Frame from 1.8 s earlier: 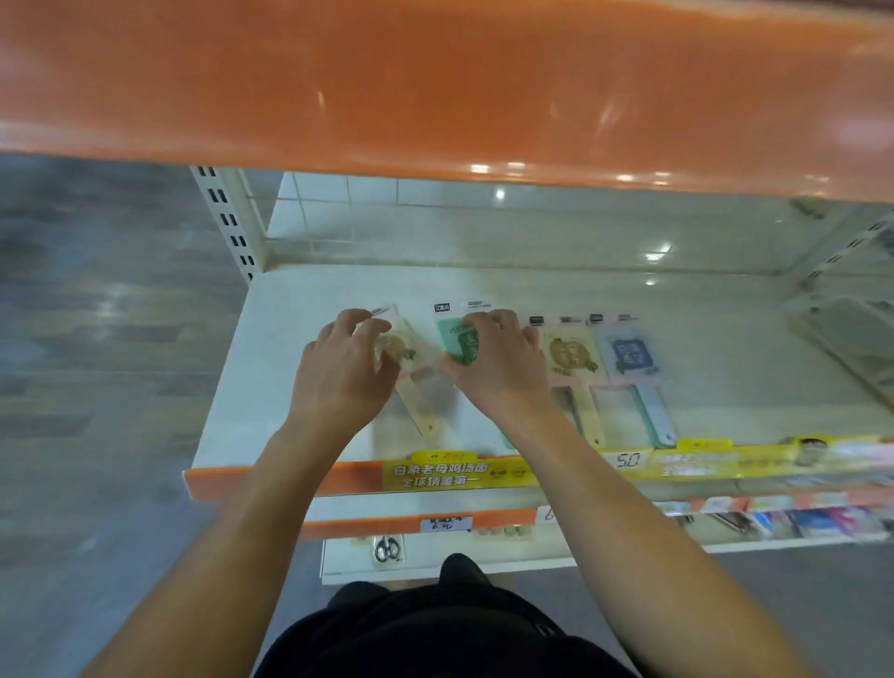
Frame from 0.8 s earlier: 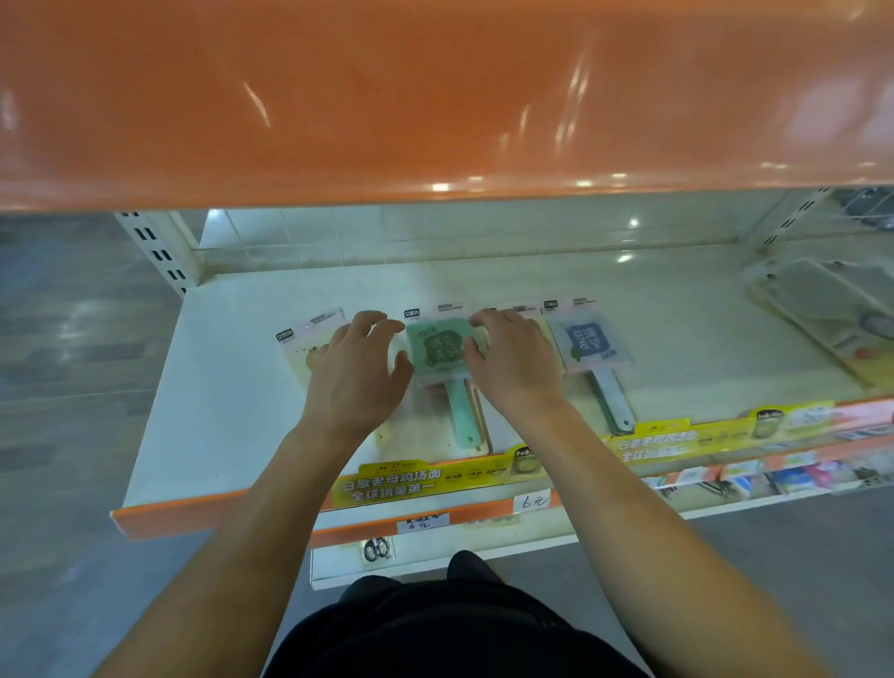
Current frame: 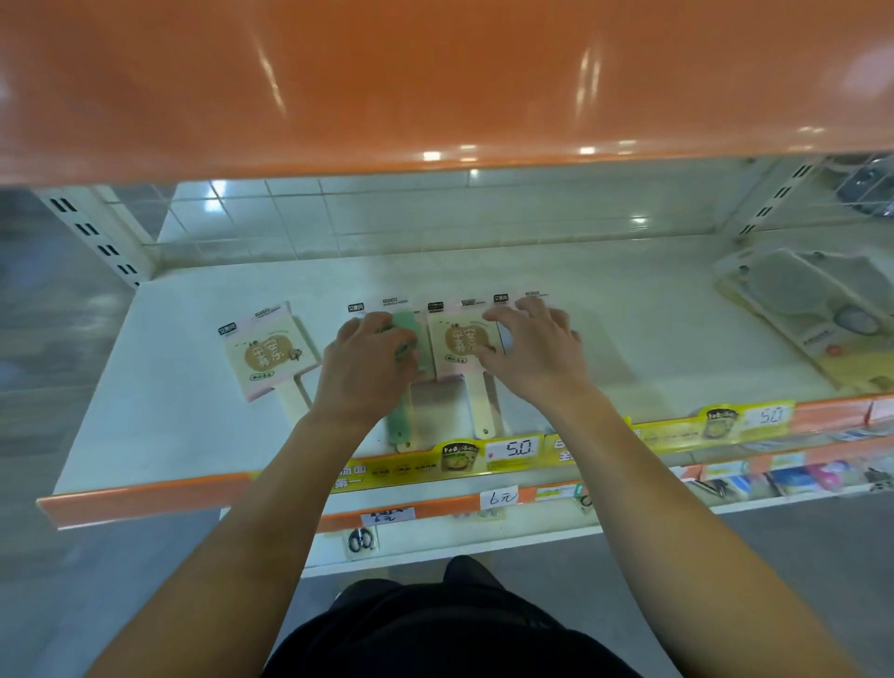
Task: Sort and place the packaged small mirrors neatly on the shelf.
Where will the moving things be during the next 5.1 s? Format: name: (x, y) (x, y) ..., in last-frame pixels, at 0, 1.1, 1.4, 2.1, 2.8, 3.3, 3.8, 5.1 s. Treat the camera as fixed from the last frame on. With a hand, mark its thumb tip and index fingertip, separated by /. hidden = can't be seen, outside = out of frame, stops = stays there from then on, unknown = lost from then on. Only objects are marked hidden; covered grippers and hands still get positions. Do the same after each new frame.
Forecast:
cream square hand mirror: (274, 363) (274, 363) (274, 363) (274, 363) (274, 363) (278, 363) (286, 364) (449, 333)
left hand: (409, 352)/(409, 335) (429, 367)/(426, 345) (444, 382)/(448, 361) (441, 380)/(446, 363) (314, 400)/(303, 373) (206, 403)/(190, 376) (189, 389)/(180, 361) (360, 364)/(358, 338)
right hand: (478, 342)/(486, 315) (490, 351)/(489, 329) (506, 382)/(497, 355) (509, 365)/(493, 348) (361, 370)/(354, 338) (241, 386)/(243, 344) (221, 391)/(238, 339) (404, 338)/(426, 302)

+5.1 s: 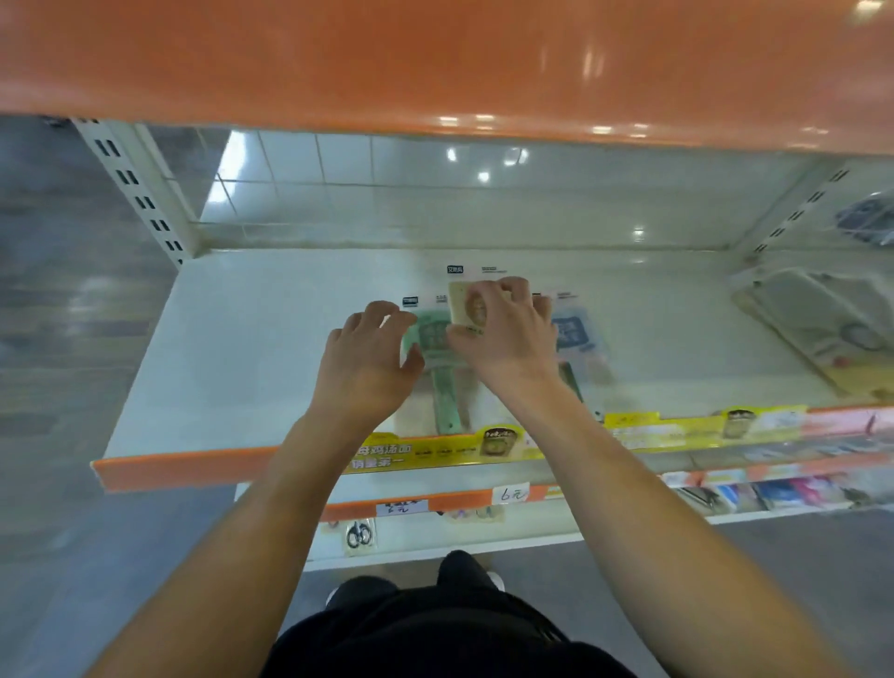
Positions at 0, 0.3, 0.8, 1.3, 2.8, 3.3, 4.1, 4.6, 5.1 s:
cream square hand mirror: (487, 326) (534, 332) (522, 330) (507, 343) stops
left hand: (412, 348)/(407, 324) (468, 358)/(459, 333) (474, 363)/(451, 345) (465, 348)/(454, 322) (497, 359)/(489, 331) (497, 353)/(489, 330) (497, 358)/(487, 335) (493, 360)/(489, 338) (502, 363)/(497, 329)
right hand: (454, 325)/(474, 293) (504, 331)/(524, 300) (500, 342)/(515, 306) (481, 334)/(498, 324) (530, 365)/(524, 333) (530, 361)/(528, 333) (541, 363)/(536, 328) (550, 359)/(550, 328) (560, 355)/(560, 324)

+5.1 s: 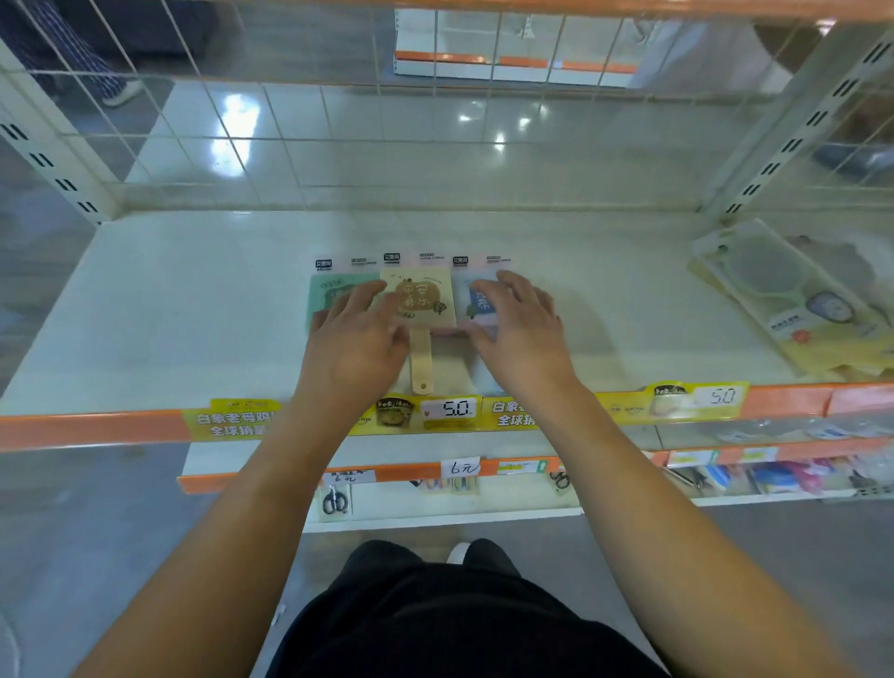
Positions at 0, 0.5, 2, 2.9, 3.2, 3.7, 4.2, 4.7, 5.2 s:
packaged green round mirror: (796, 296) (796, 296) (796, 296) (795, 295) (778, 290) (774, 296) (735, 296) (609, 296) (579, 310)
left hand: (398, 329)/(399, 293) (495, 343)/(500, 305) (823, 417)/(809, 376) (755, 324)/(740, 294) (762, 314)/(742, 286) (773, 314)/(752, 285) (714, 317)/(689, 289) (575, 310)/(561, 281) (531, 317)/(519, 289)
right hand: (470, 322)/(476, 289) (522, 357)/(530, 321) (865, 442)/(873, 398) (776, 319)/(795, 265) (766, 323)/(774, 276) (780, 313)/(778, 282) (753, 296)/(741, 262) (618, 289)/(613, 259) (566, 306)/(573, 281)

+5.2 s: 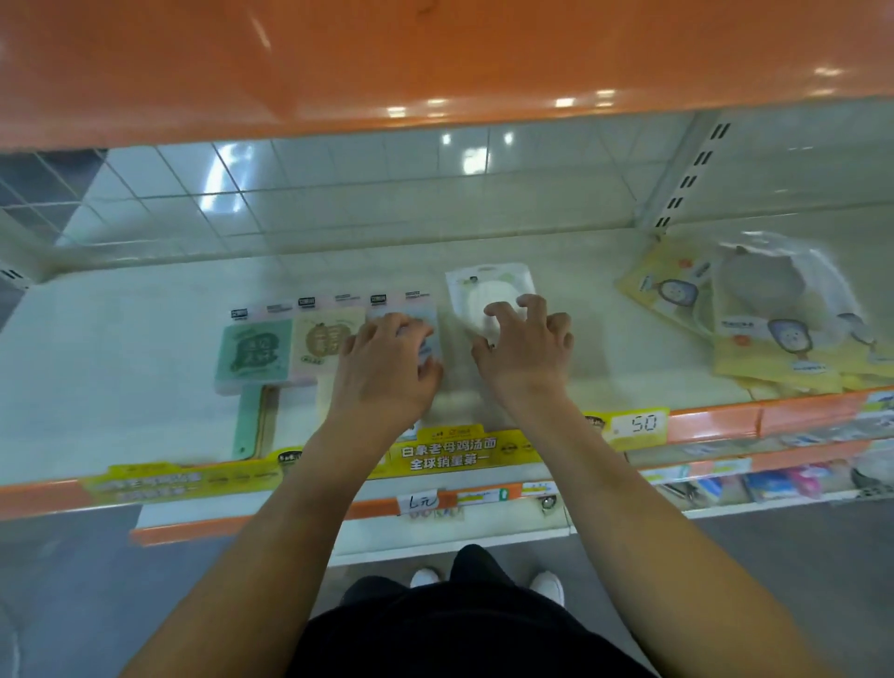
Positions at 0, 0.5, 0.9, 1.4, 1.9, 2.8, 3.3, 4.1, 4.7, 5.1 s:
packaged pink round mirror: (771, 315) (771, 315) (771, 315) (771, 315) (771, 315) (771, 315) (759, 317) (781, 310) (656, 289) (590, 309)
left hand: (434, 356)/(425, 327) (442, 355)/(436, 326) (485, 350)/(477, 320) (510, 358)/(507, 335) (487, 405)/(487, 379) (624, 367)/(619, 329) (716, 356)/(697, 326) (718, 345)/(699, 316) (615, 326)/(599, 295) (560, 332)/(546, 302)
right hand: (480, 340)/(489, 312) (476, 333)/(497, 307) (525, 348)/(511, 314) (517, 352)/(507, 337) (507, 368)/(495, 344) (682, 346)/(700, 315) (730, 322)/(743, 290) (784, 323)/(772, 298) (655, 297)/(644, 270) (593, 312)/(579, 291)

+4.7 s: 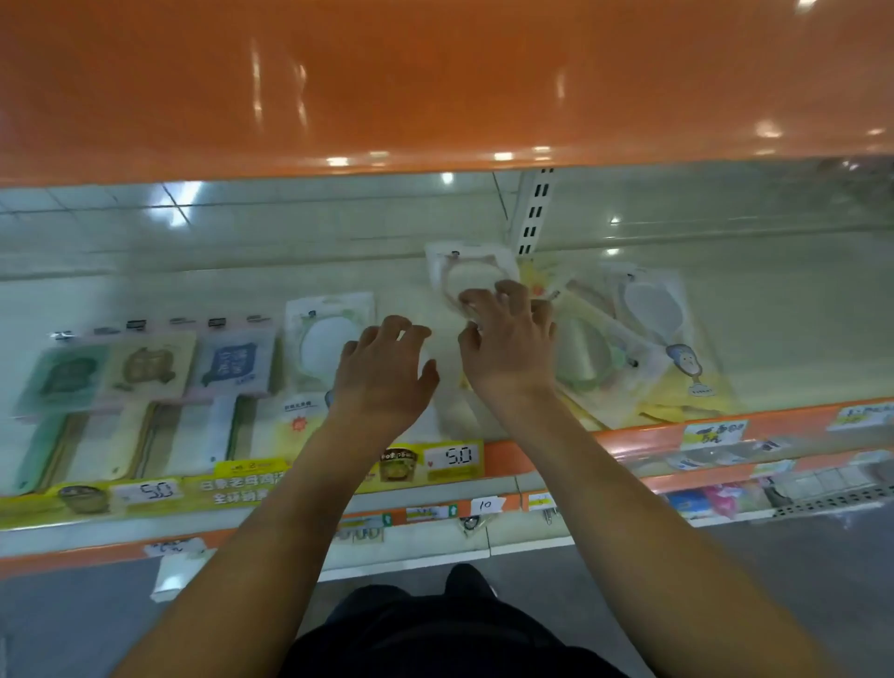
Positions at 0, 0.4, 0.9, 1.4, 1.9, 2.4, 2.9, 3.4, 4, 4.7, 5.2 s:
packaged pink round mirror: (486, 319) (426, 337) (427, 351) (429, 355) (430, 356) (425, 363) (426, 364) (426, 367) stops
left hand: (431, 357)/(424, 324) (379, 361)/(374, 330) (379, 374)/(377, 344) (432, 371)/(434, 350) (437, 379)/(435, 356) (429, 400)/(427, 374) (372, 390)/(371, 362) (383, 382)/(385, 347) (527, 383)/(518, 346) (534, 371)/(523, 334) (523, 362)/(511, 328)
right hand: (473, 327)/(467, 300) (418, 340)/(410, 319) (400, 353)/(414, 330) (448, 372)/(439, 349) (443, 374)/(437, 349) (442, 396)/(433, 362) (405, 388)/(401, 350) (424, 382)/(422, 337) (550, 398)/(557, 352) (554, 373)/(559, 324) (540, 380)/(559, 326)

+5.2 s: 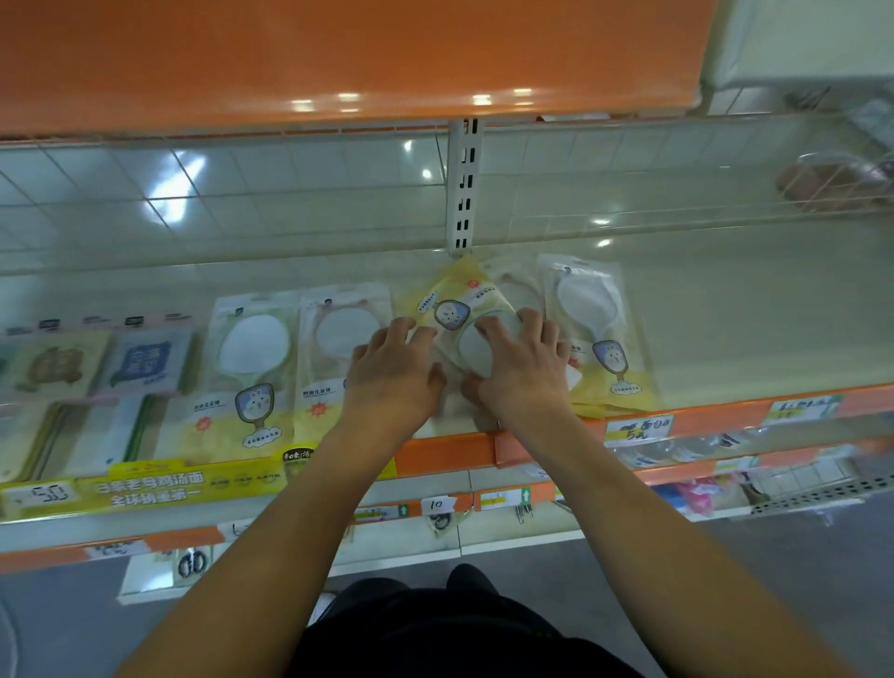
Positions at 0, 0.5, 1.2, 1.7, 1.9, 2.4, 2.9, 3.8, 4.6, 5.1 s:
packaged green round mirror: (481, 333) (381, 321) (292, 352) (281, 364) (277, 356) (293, 350) (305, 334) (310, 356) (324, 360) (261, 362)
left hand: (438, 359)/(430, 323) (331, 354)/(323, 315) (272, 386)/(269, 300) (269, 378)/(267, 329) (259, 350)/(250, 346) (280, 357)/(267, 362) (304, 369)/(281, 341) (263, 326)/(282, 302) (260, 343)/(261, 312) (182, 351)/(188, 324)
right hand: (459, 377)/(481, 320) (371, 374)/(386, 308) (305, 405)/(299, 340) (303, 415)/(287, 345) (303, 398)/(299, 332) (297, 323)/(335, 291) (324, 309)/(336, 267) (274, 366)/(312, 305) (303, 364)/(326, 310) (235, 364)/(263, 316)

